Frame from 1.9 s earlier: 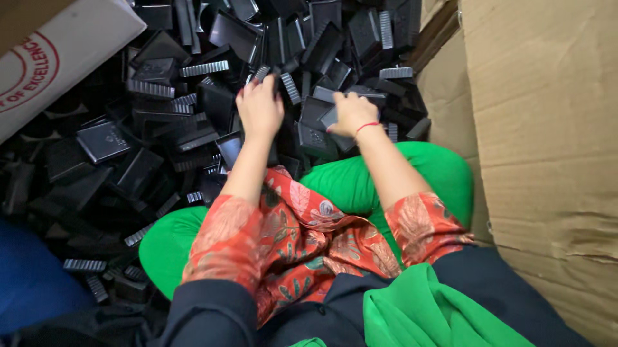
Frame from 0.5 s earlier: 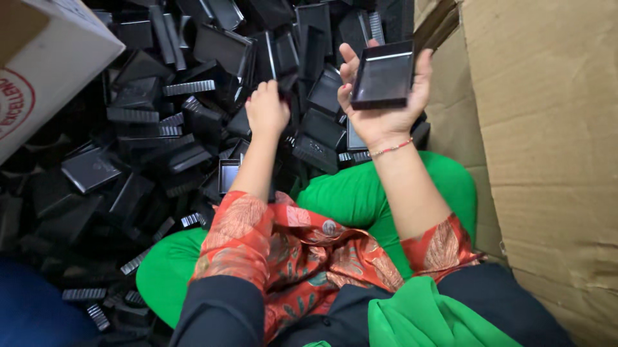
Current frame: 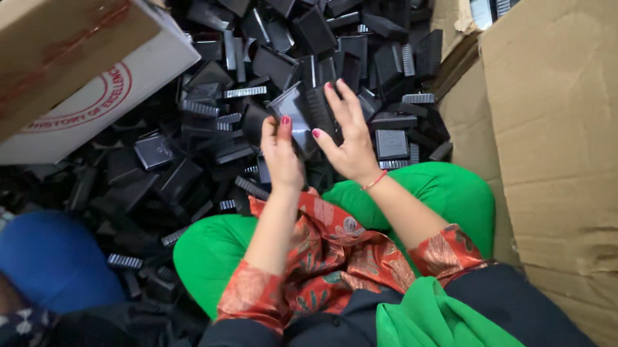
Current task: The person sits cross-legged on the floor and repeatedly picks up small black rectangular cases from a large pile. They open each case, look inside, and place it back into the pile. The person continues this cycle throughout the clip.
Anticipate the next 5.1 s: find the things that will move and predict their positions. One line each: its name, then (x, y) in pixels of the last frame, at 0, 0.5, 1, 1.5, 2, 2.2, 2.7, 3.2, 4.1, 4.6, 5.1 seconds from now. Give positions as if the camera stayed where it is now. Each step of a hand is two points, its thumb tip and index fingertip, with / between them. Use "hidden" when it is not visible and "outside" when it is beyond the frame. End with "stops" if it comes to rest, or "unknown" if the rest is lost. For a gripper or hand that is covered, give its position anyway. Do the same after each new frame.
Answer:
black ribbed plastic case half: (323, 113) (316, 126) (322, 127) (298, 163) hidden hidden hidden hidden hidden hidden hidden
black plastic case half: (293, 118) (306, 141) (315, 137) (297, 174) hidden hidden hidden hidden hidden hidden hidden
black ribbed plastic case half: hidden hidden hidden (364, 108) (364, 108) (364, 105) (339, 115) (412, 88) (380, 91) (380, 89) (372, 97)
left hand: (285, 114)/(284, 111) (304, 138)/(283, 102) (310, 135)/(287, 101) (286, 170)/(255, 156) unknown
right hand: (318, 135)/(329, 89) (328, 143)/(319, 105) (332, 138)/(319, 107) (313, 177)/(294, 149) (407, 75)/(415, 60) (363, 116)/(372, 96) (348, 123)/(352, 113) (440, 70)/(399, 57) (406, 80)/(371, 76) (403, 87)/(371, 79) (384, 94)/(359, 87)

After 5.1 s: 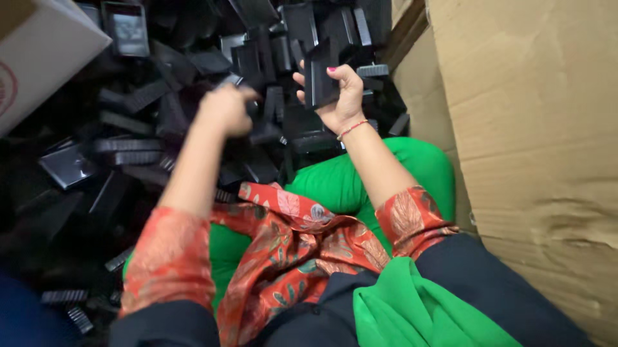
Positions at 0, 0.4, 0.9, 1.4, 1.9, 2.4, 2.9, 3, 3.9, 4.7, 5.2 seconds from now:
black ribbed plastic case half: (322, 74) (305, 83) (265, 151) (256, 152) (260, 148) (257, 163) (248, 161) (247, 161) hidden hidden hidden
black plastic case half: (241, 99) (198, 99) (254, 150) (241, 152) (257, 160) (252, 165) (246, 161) (246, 162) hidden hidden hidden
black ribbed plastic case half: hidden hidden hidden hidden (303, 132) (303, 132) (303, 132) (303, 132) (303, 120) (276, 126) (279, 134)
black plastic case half: hidden hidden hidden hidden hidden hidden (227, 136) (227, 136) (227, 136) (250, 134) (240, 162)
left hand: (239, 119)/(251, 95) (220, 129)/(220, 95) (242, 149)/(249, 122) (211, 158)/(224, 117) (247, 145)/(232, 119) (229, 143)/(220, 126) (244, 162)/(236, 141) (243, 165)/(235, 142) (96, 87)/(61, 82) (219, 125)/(223, 110) (256, 153)/(239, 123)
right hand: (333, 69)/(307, 63) (306, 95)/(300, 53) (266, 171)/(257, 130) (270, 164)/(265, 115) (273, 164)/(258, 125) (261, 186)/(250, 136) (266, 175)/(247, 138) (264, 180)/(248, 140) (307, 145)/(304, 117) (285, 122)/(276, 102) (273, 159)/(267, 107)

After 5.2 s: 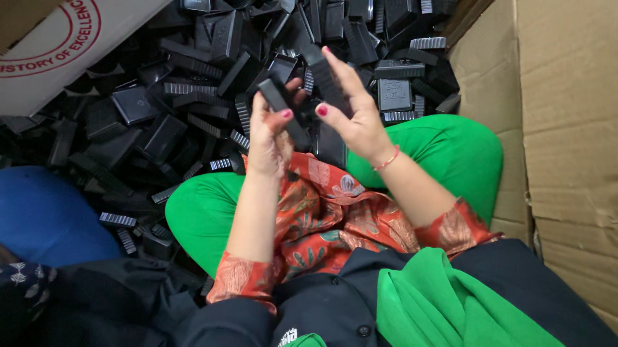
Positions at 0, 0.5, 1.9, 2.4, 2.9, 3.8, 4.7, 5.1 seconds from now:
black ribbed plastic case half: (326, 82) (306, 98) hidden hidden hidden hidden hidden hidden
black plastic case half: (283, 113) (297, 111) hidden hidden hidden hidden hidden hidden
black ribbed plastic case half: hidden hidden (344, 95) (359, 44) (381, 47) (308, 111) (219, 144) hidden
black plastic case half: hidden hidden (294, 127) (293, 128) (299, 96) (286, 114) (212, 153) hidden
left hand: (299, 113)/(286, 81) (301, 115)/(288, 83) (141, 47)/(107, 31) (296, 117)/(279, 109) (311, 107)/(296, 74) (307, 129)/(267, 79) (226, 148)/(180, 140) unknown
right hand: (315, 115)/(317, 61) (323, 106)/(310, 77) (334, 107)/(337, 84) (372, 70)/(389, 27) (423, 38)/(372, 23) (318, 124)/(302, 87) (319, 139)/(302, 118) (356, 76)/(370, 49)

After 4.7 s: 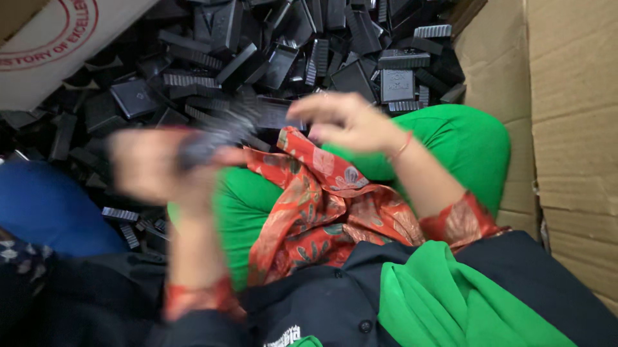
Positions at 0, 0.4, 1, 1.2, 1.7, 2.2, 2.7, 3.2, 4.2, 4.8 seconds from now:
black ribbed plastic case half: hidden (332, 99) (327, 90) (318, 97) (313, 94) (312, 88) (316, 84) (320, 60) (304, 81) (300, 75)
black plastic case half: hidden hidden hidden hidden hidden hidden (314, 107) (330, 108) (345, 136) (306, 90)
right hand: (320, 131)/(302, 109) (356, 65)/(371, 37) (334, 103)/(333, 77) (324, 110)/(319, 84) (310, 106)/(316, 78) (337, 73)/(327, 55) (317, 99)/(315, 48) (343, 94)/(340, 55) (340, 61)/(337, 67) (319, 82)/(313, 59)

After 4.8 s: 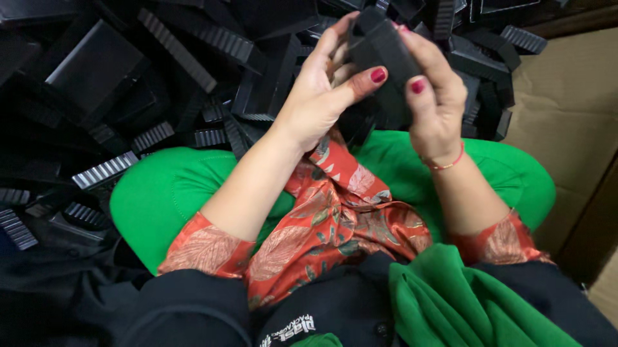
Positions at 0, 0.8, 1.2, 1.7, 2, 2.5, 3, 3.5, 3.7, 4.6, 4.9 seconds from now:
black ribbed plastic case half: (388, 63) outside hidden hidden hidden hidden hidden hidden hidden hidden hidden
black plastic case half: (373, 77) outside hidden hidden hidden hidden hidden hidden hidden hidden hidden
black ribbed plastic case half: hidden hidden hidden hidden outside (388, 13) (355, 38) (430, 40) (374, 103) (473, 19) (479, 19)
black plastic case half: hidden hidden hidden hidden hidden hidden hidden (357, 32) (353, 45) hidden hidden
left hand: (379, 78)/(362, 11) outside outside outside outside (362, 94)/(357, 57) (368, 110)/(362, 77) (365, 34)/(357, 14) (329, 23)/outside (343, 50)/(373, 2) (327, 55)/(331, 33)
right hand: (409, 83)/(402, 36) outside unknown

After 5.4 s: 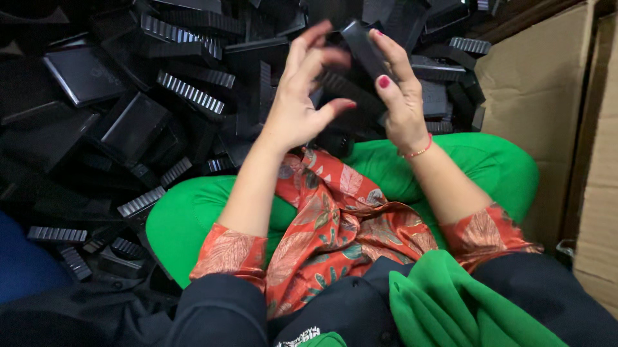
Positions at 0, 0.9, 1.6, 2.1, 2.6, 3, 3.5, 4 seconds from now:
black ribbed plastic case half: (367, 60) (351, 80) (329, 96) (260, 100) hidden hidden hidden hidden
black plastic case half: (346, 89) (335, 91) (321, 106) (256, 114) hidden hidden hidden hidden
black plastic case half: hidden hidden hidden hidden (312, 76) (366, 72) (279, 70) (302, 85)
black ribbed plastic case half: hidden hidden hidden hidden hidden hidden (374, 40) (325, 93)
left hand: (350, 103)/(336, 63) (350, 106)/(327, 44) (332, 97)/(300, 54) (143, 95)/(200, 62) (136, 28)/(184, 22) (287, 53)/(283, 28) (284, 55)/(263, 25) (301, 69)/(297, 32)
right hand: (377, 83)/(375, 39) (364, 114)/(356, 72) (338, 127)/(341, 82) (289, 114)/(306, 71) (322, 72)/(327, 45) (378, 79)/(362, 71) (385, 43)/(406, 22) (333, 129)/(328, 81)

